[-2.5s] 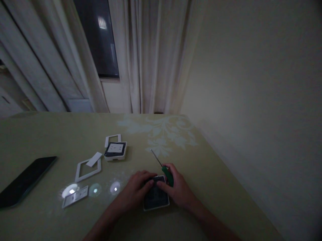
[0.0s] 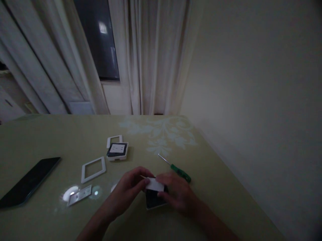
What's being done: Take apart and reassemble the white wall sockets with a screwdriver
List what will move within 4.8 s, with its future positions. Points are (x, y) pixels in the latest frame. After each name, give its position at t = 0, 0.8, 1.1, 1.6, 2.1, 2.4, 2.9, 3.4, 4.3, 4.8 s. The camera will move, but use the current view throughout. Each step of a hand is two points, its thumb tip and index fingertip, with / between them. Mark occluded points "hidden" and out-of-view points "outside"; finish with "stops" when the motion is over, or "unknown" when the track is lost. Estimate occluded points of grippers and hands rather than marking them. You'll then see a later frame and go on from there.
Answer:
white switch rocker: (155, 185) (153, 194) (153, 193) (152, 190) (154, 191) (154, 191) (154, 191) (154, 191) (154, 189) (154, 188)
white switch rocker: (80, 195) (80, 195) (80, 195) (80, 195) (110, 186) (126, 182) (148, 176) (163, 179) (163, 189) (162, 187)
right hand: (160, 194)/(156, 178) (158, 202)/(152, 201) (156, 203)/(151, 199) (155, 205)/(152, 200) (166, 177)/(162, 177) (167, 175)/(163, 176) (162, 186)/(160, 169) (166, 176)/(165, 168) (158, 190)/(158, 180) (160, 196)/(157, 181)

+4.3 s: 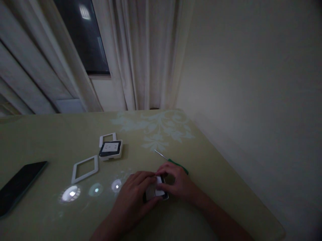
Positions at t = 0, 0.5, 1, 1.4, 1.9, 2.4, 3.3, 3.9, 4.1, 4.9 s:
left hand: (157, 195)/(159, 182) (157, 194)/(155, 177) (156, 194)/(155, 177) (150, 179)/(151, 177) (152, 191)/(151, 172) (150, 199)/(152, 176) (150, 176)/(149, 179) (152, 182)/(155, 178) (152, 177)/(154, 177) (98, 168)/(94, 170)
right hand: (155, 187)/(155, 177) (157, 192)/(154, 177) (160, 195)/(153, 176) (159, 188)/(155, 176) (159, 199)/(154, 177) (158, 199)/(154, 175) (157, 199)/(154, 179) (156, 196)/(153, 182) (156, 198)/(153, 179) (153, 214)/(151, 170)

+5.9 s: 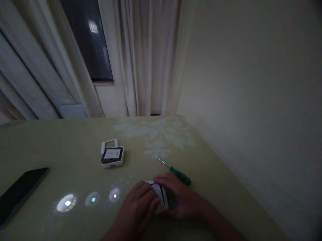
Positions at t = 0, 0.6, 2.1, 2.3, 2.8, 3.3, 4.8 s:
left hand: (157, 197)/(159, 202) (147, 218)/(153, 185) (148, 218)/(154, 187) (149, 216)/(155, 186) (149, 213)/(157, 183) (151, 214)/(155, 185) (150, 215)/(150, 183)

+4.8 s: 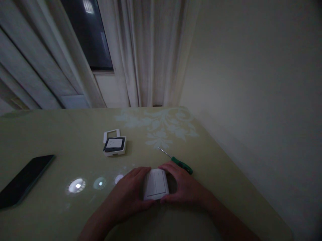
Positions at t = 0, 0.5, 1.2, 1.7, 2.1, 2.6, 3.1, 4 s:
green-handled screwdriver: (175, 160) (174, 159) (199, 141) (179, 153) (170, 160) (166, 162) (171, 161) (183, 159)
black switch base in white box: (155, 187) (151, 176) (184, 143) stops
white switch rocker: (151, 185) (147, 174) hidden hidden hidden hidden hidden hidden
white switch rocker: (160, 183) (155, 172) hidden hidden hidden hidden hidden hidden
white switch cover frame: (155, 184) (152, 174) (184, 141) stops
black and white socket module: (114, 143) (114, 143) (114, 143) (117, 143) (141, 166) (157, 176) (135, 160) (167, 158)
white socket back box: (115, 151) (115, 151) (115, 151) (118, 148) (145, 173) (159, 184) (154, 178) (155, 177)
left hand: (152, 200)/(152, 171) (146, 187)/(148, 160) (182, 153)/(178, 134) (122, 144)/(115, 134) (137, 174)/(141, 152) (151, 183)/(154, 163) (132, 159)/(128, 152) (151, 186)/(150, 159)
right hand: (161, 206)/(158, 169) (171, 164)/(170, 154) (197, 142)/(194, 139) (179, 152)/(174, 150) (169, 159)/(166, 158) (165, 166)/(165, 163) (164, 165)/(167, 165) (171, 159)/(176, 163)

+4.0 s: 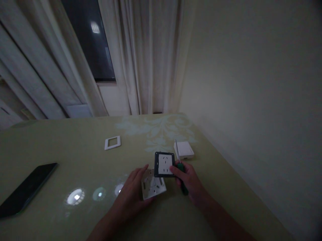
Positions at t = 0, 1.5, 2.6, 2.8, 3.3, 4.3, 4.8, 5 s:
green-handled screwdriver: (180, 165) (180, 167) (174, 169) (173, 169) (169, 173) (166, 175) stops
white socket cover frame: (113, 143) (113, 143) (113, 143) (113, 143) (113, 143) (113, 143) (115, 143) (115, 152)
black and white socket module: (165, 165) (163, 171) (160, 180) (159, 180) (161, 185) stops
white socket back box: (153, 185) (156, 195) (159, 188) (159, 189) (160, 194) stops
left hand: (150, 194)/(149, 166) (156, 223)/(153, 168) (154, 197)/(153, 172) (155, 194)/(152, 171) (153, 201)/(154, 175) (137, 163)/(132, 153) (122, 144)/(115, 139) unknown
right hand: (169, 166)/(174, 169) (168, 167)/(173, 170) (165, 175)/(168, 172) (165, 175)/(166, 171) (166, 205)/(161, 168) (161, 208)/(159, 172) stops

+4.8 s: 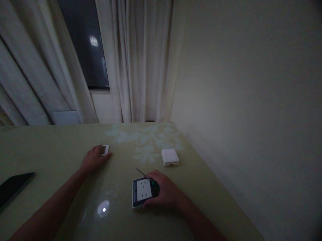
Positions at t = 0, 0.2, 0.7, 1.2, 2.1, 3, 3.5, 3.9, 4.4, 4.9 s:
green-handled screwdriver: (150, 180) (151, 181) (151, 180) (151, 179) (151, 180) (157, 174) (158, 172) (158, 172) stops
white socket cover frame: (102, 151) (102, 160) (100, 191) (102, 193) (79, 192) (75, 202) stops
small metal screw: hidden hidden hidden hidden (109, 189) (124, 185) (133, 183) (137, 186) (138, 190) hidden
right hand: (142, 212)/(143, 179) (143, 213)/(144, 179) (142, 213)/(144, 178) (142, 212)/(143, 177) (141, 211)/(143, 178) (147, 187)/(150, 168) (150, 178)/(151, 168) (150, 178)/(151, 170) (150, 178)/(151, 169) (156, 178)/(150, 168)

